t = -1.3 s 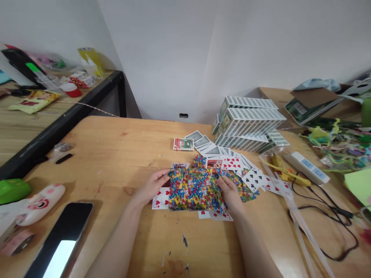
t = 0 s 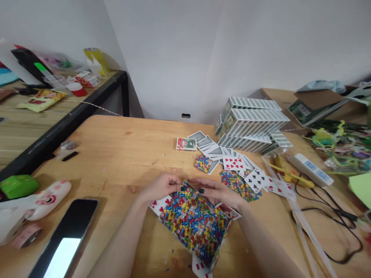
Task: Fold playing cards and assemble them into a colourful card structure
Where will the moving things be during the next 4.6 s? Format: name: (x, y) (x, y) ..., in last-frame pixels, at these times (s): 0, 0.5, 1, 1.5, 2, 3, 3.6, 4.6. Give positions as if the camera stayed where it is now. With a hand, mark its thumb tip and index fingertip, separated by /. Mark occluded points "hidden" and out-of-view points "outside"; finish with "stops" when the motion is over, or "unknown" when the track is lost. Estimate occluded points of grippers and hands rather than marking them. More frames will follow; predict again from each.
colourful folded card structure: (194, 222) (194, 217) (178, 203) (178, 209) (175, 213) (174, 217) stops
left hand: (184, 188)/(181, 193) (172, 169)/(176, 171) (179, 175)/(178, 169) (185, 178)/(182, 174) (185, 182)/(183, 178) (186, 186)/(185, 182) (187, 187)/(188, 183) (187, 186)/(184, 183)
right hand: (205, 194)/(192, 183) (191, 189)/(189, 188) (195, 181)/(194, 166) (197, 185)/(191, 169) unknown

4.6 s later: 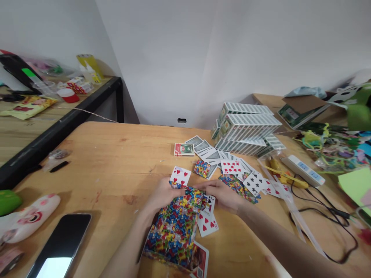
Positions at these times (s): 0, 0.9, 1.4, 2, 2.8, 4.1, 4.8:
colourful folded card structure: (174, 229) (196, 221) (197, 222) (193, 227) (190, 233) (190, 241) (189, 243)
left hand: (187, 193)/(184, 190) (181, 191)/(188, 179) (186, 186)/(189, 182) (185, 188)/(186, 185) (185, 191)/(185, 189) (191, 194)/(193, 193) (192, 195)/(194, 194)
right hand: (203, 195)/(192, 190) (215, 188)/(204, 182) (203, 182)/(198, 183) (199, 188)/(198, 189) (191, 189)/(192, 194) (194, 199)/(205, 208) (199, 201)/(200, 207)

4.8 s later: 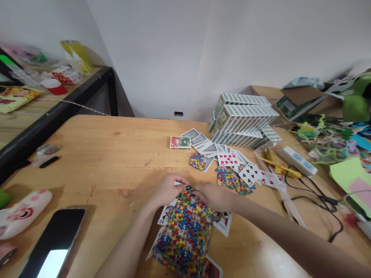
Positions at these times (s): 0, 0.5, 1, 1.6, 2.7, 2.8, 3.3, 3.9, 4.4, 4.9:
colourful folded card structure: (184, 233) (184, 233) (182, 232) (191, 233) (187, 207) (188, 209) (181, 208) (178, 182) stops
left hand: (188, 187)/(189, 187) (185, 187)/(189, 181) (185, 185)/(187, 180) (187, 189)/(191, 189) (177, 186)/(185, 170) (178, 188)/(185, 170) (171, 170)/(181, 164) (158, 170)/(159, 155) (147, 164)/(154, 159) (148, 167)/(154, 158)
right hand: (194, 193)/(196, 199) (193, 188)/(196, 198) (197, 188)/(192, 196) (198, 191)/(207, 195) (198, 176)/(195, 180) (198, 175)/(194, 176) (204, 175)/(199, 177) (204, 172)/(201, 165) (204, 207)/(204, 193) (202, 210)/(198, 195)

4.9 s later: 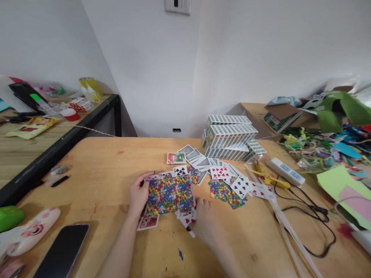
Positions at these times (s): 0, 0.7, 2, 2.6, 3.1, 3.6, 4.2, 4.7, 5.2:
colourful folded card structure: (169, 195) (179, 228) (183, 243) stops
red hearts playing card: (187, 221) (197, 176) (174, 180) (173, 179) (176, 180) (177, 184) stops
seven of hearts playing card: (220, 173) (220, 173) (226, 168) (204, 168) (190, 178) (186, 186) (186, 182) (184, 186) (185, 185)
left hand: (148, 182)/(154, 174) (164, 189)/(170, 192) (176, 180)/(179, 191) (174, 180)/(173, 178) (175, 180)/(173, 172) (181, 188)/(180, 181) (178, 183)/(179, 185) (179, 185)/(175, 194) (179, 184)/(174, 193)
right hand: (197, 223)/(194, 208) (212, 190)/(201, 183) (232, 172)/(229, 169) (210, 171)/(207, 170) (193, 185)/(202, 167) (185, 194)/(198, 169) (192, 185)/(190, 183) stops

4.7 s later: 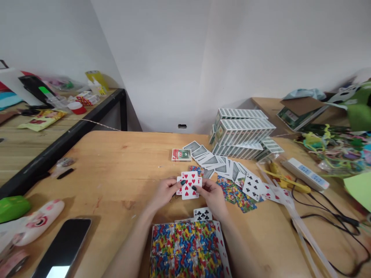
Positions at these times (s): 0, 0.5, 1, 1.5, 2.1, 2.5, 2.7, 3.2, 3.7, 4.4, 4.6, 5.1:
red hearts playing card: (181, 185) (181, 184) (181, 184) (180, 184) (181, 184) (181, 184) (182, 185) (202, 184) (202, 184) (202, 186) (201, 187) (199, 190)
left hand: (184, 184)/(179, 193) (184, 182)/(179, 192) (184, 181)/(176, 192) (184, 181)/(177, 192) (184, 182)/(178, 192) (184, 182)/(178, 193) (180, 181)/(179, 191) (188, 188)/(190, 186) (189, 186)/(186, 190) (189, 185)/(183, 191) (188, 184)/(183, 190) (184, 180)/(183, 188)
right hand: (196, 187)/(195, 183) (197, 185)/(196, 181) (197, 186)/(196, 180) (197, 185)/(195, 180) (197, 186)/(194, 180) (197, 185)/(194, 180) (198, 185)/(195, 181) (198, 185)/(198, 187) (197, 186)/(199, 187) (197, 189)/(200, 188) (197, 188)/(199, 189) (193, 189)/(195, 191)

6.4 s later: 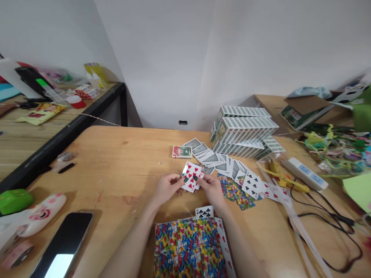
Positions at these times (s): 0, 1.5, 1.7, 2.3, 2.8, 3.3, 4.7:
red hearts playing card: (199, 180) (186, 196) (186, 196) (188, 191) (189, 193) (189, 196) (193, 193)
seven of hearts playing card: (191, 177) (186, 198) (186, 198) (186, 194) (189, 195) (190, 199) (193, 196)
left hand: (187, 181)/(184, 186) (185, 183)/(184, 187) (185, 184)/(184, 187) (184, 180)/(183, 184) (187, 184)/(188, 184) (184, 189)/(185, 195) (185, 187)/(188, 186)
right hand: (196, 179)/(194, 181) (193, 187)/(192, 186) (194, 187)/(192, 187) (198, 185)/(193, 181) (193, 182)/(192, 184) (192, 183)/(192, 186) (197, 181)/(198, 185)

